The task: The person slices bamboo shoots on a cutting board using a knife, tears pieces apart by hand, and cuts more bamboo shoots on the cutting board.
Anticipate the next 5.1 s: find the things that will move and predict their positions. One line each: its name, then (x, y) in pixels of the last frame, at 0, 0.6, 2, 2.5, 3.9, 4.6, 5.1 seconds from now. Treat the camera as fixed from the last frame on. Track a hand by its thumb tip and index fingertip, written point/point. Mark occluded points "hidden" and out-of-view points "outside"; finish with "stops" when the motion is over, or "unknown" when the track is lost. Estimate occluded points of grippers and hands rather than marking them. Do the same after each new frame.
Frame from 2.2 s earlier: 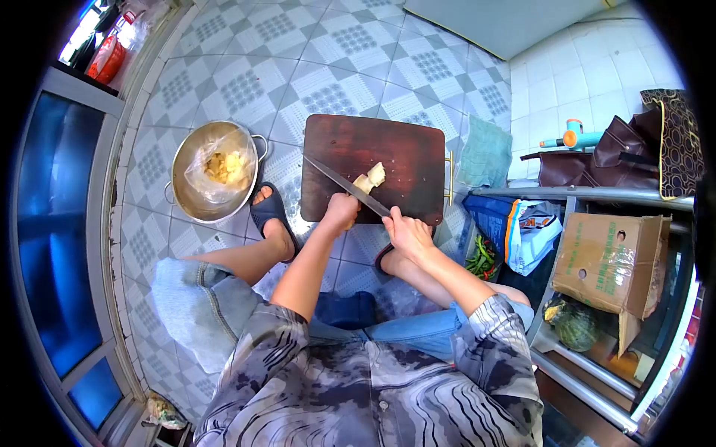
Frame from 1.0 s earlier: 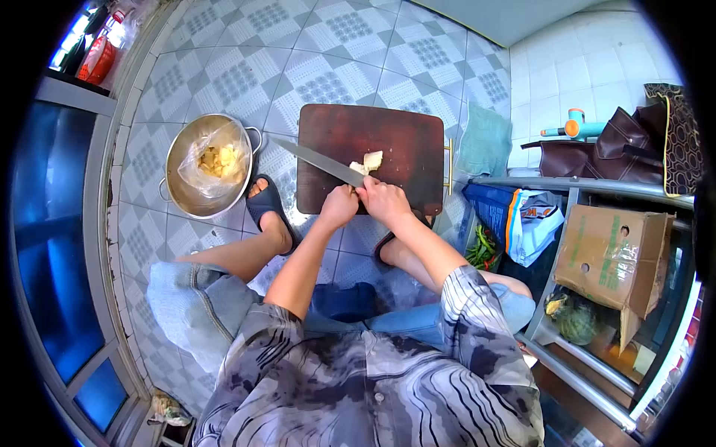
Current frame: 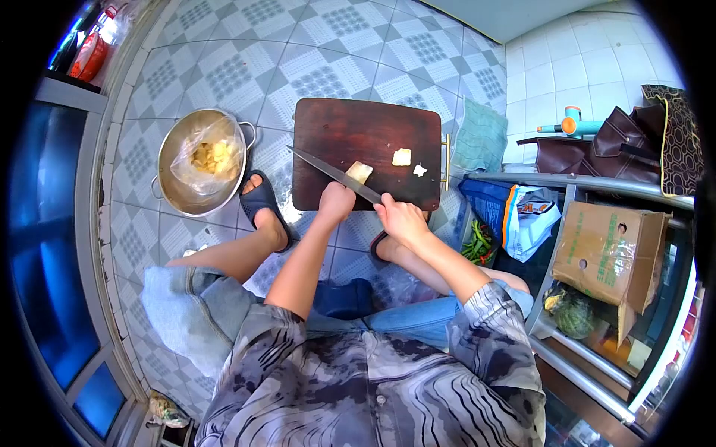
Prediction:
long kitchen knife with black handle: (346, 180) (359, 184) (352, 174) (387, 182) (342, 181) (366, 190) (368, 189)
pale yellow bamboo shoot strip: (356, 175) (360, 176) (357, 186) (353, 183) (355, 178) (350, 188) (348, 193)
right hand: (377, 206)/(390, 206) (389, 208)/(401, 203) (384, 197)/(397, 193) (418, 206)/(428, 201) (375, 206)/(387, 202) (396, 212)/(407, 208) (398, 213)/(410, 207)

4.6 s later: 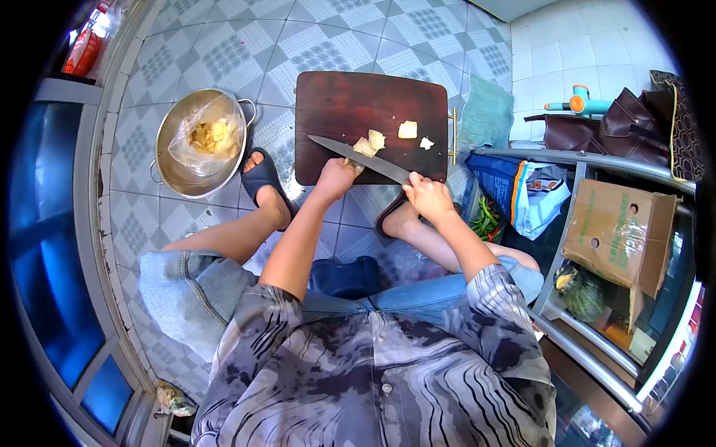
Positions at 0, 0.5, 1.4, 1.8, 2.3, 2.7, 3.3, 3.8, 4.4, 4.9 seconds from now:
long kitchen knife with black handle: (371, 163) (373, 162) (326, 142) (368, 121) (380, 140) (355, 153) (364, 162) (360, 157) (362, 155) (331, 137)
pale yellow bamboo shoot strip: (355, 162) (352, 166) (360, 167) (345, 148) (367, 153) (369, 150) (364, 152) (359, 153) (348, 160) (344, 158)
left hand: (352, 169)/(354, 175) (350, 167)/(348, 177) (369, 183)/(361, 188) (335, 155)/(338, 164) (357, 155)/(357, 165) (355, 159)/(348, 163) (348, 164)/(343, 165) (347, 163)/(344, 163) (341, 164)/(338, 166) (337, 160)/(333, 163)
right hand: (402, 186)/(414, 182) (404, 187)/(417, 181) (362, 163)/(375, 159) (402, 155)/(410, 162) (415, 176)/(419, 185) (384, 182)/(394, 185) (395, 190)/(405, 188) (396, 185)/(406, 183) (396, 183)/(407, 179) (362, 161)/(373, 157)

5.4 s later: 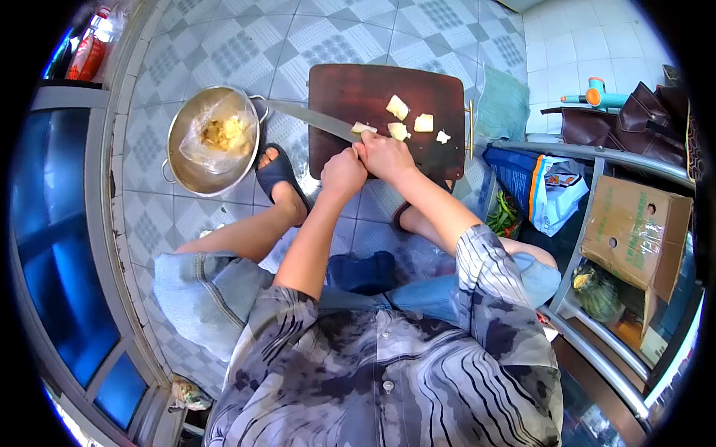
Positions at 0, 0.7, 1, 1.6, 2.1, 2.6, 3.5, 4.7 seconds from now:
long kitchen knife with black handle: (324, 123) (390, 126) (470, 121) (541, 146) (543, 146) (547, 148) (523, 148) (470, 117)
pale yellow bamboo shoot strip: (356, 145) (351, 134) (360, 122) (353, 131) stops
cut bamboo shoot chunks: (405, 122) (405, 122) (405, 122) (425, 121) (438, 137) (450, 152) (418, 130) (222, 133)
left hand: (359, 159)/(353, 161) (343, 147)/(337, 151) (362, 138)/(351, 141) (422, 125)/(409, 105) (449, 148)/(445, 132) (448, 150)/(448, 142) (416, 124)/(413, 117) (215, 114)/(215, 118)
right hand: (359, 145)/(371, 145) (421, 163)/(429, 171) (495, 152)/(480, 178) (551, 172)/(521, 188) (554, 162)/(524, 175) (556, 162)/(527, 172) (534, 163)/(505, 179) (493, 131)/(464, 155)

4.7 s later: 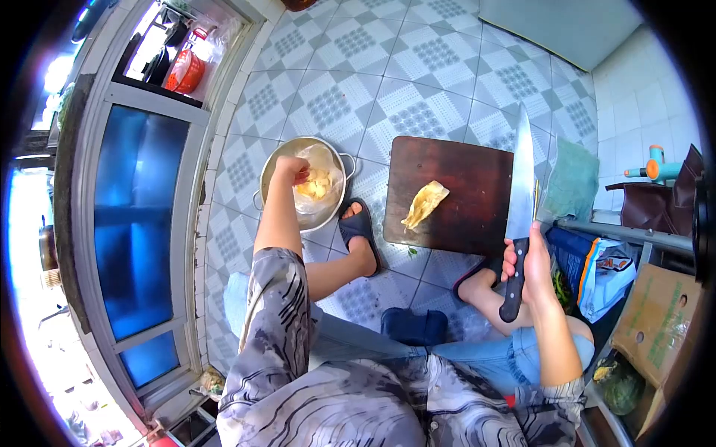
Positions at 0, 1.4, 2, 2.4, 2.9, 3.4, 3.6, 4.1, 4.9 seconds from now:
long kitchen knife with black handle: (520, 206) (564, 239) (569, 252) (572, 254) (572, 257) (575, 254) (575, 254) (570, 251) (497, 225)
pale yellow bamboo shoot strip: (424, 205) (500, 238) (507, 258) (510, 261) (511, 262) (514, 261) (513, 262) (499, 246) (447, 205)
left hand: (308, 164)/(307, 167) (518, 258)/(518, 244) (512, 291)/(529, 263) (516, 296)/(533, 268) (527, 296)/(536, 268) (522, 287)/(535, 262) (523, 287)/(535, 262) (515, 254)/(521, 248) (453, 206)/(455, 205)
right hand: (539, 221)/(511, 242) (534, 288)/(536, 266) (542, 296)/(544, 281) (546, 302)/(545, 286) (547, 300)/(545, 287) (549, 295)/(549, 281) (549, 296)/(550, 282) (541, 293)/(543, 279) (510, 261)/(510, 275)

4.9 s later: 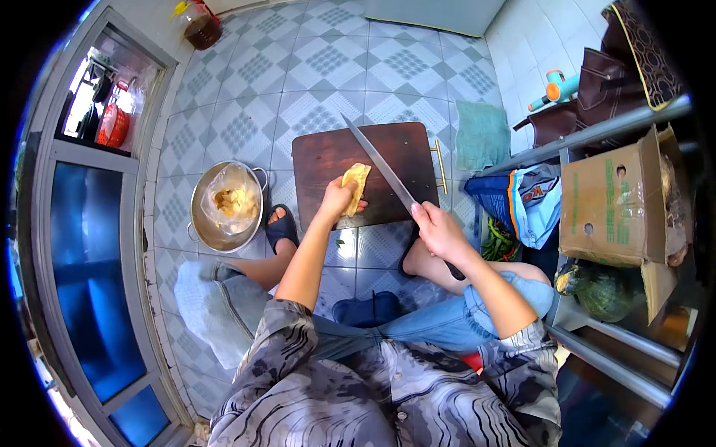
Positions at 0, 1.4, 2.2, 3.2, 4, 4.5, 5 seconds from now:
long kitchen knife with black handle: (390, 179) (327, 175) (362, 194) (332, 187) (371, 195) (360, 191) (344, 173)
pale yellow bamboo shoot strip: (355, 187) (354, 184) (354, 188) (349, 196) (353, 200) (342, 197) (349, 194)
left hand: (355, 182)/(358, 182) (352, 195)/(347, 197) (347, 193)/(346, 194) (342, 198)/(340, 201) (347, 205)/(346, 207) (337, 200)/(336, 205) (343, 200)/(341, 205)
right hand: (413, 206)/(422, 223) (358, 195)/(368, 197) (396, 213)/(406, 209) (364, 199)/(374, 194) (401, 211)/(409, 207) (393, 207)/(402, 205) (376, 202)/(388, 207)

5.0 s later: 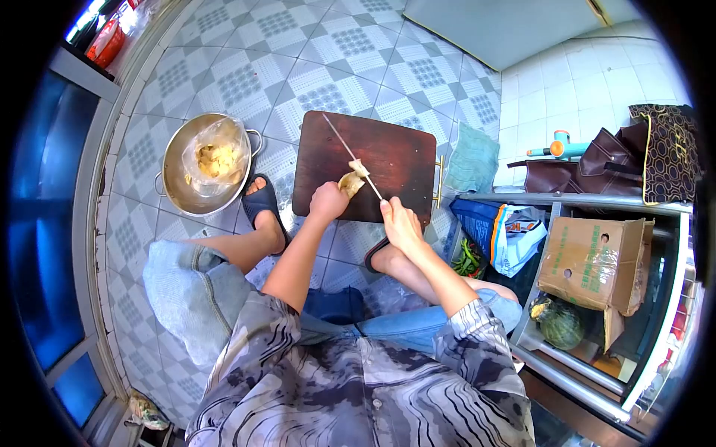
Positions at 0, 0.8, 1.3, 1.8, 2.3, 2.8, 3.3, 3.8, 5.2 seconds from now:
long kitchen knife with black handle: (358, 164) (337, 176) (348, 187) (358, 196) (359, 196) (347, 185) (317, 159) (335, 170) (473, 179)
cut bamboo shoot chunks: (359, 168) (359, 168) (359, 168) (359, 168) (359, 168) (359, 168) (359, 168) (359, 168) (383, 163)
left hand: (343, 189)/(337, 193) (344, 189)/(336, 191) (346, 191)/(337, 193) (345, 194)/(338, 195) (341, 192)/(333, 195) (335, 188)/(329, 190) (339, 188)/(331, 190) (343, 192)/(335, 196) (366, 167)/(356, 155)
right hand: (385, 202)/(392, 210) (361, 207)/(371, 210) (373, 220)/(385, 221) (381, 228)/(393, 229) (384, 228)/(395, 228) (374, 214)/(385, 213) (344, 188)/(359, 184) (357, 201)/(369, 201) (486, 197)/(457, 211)

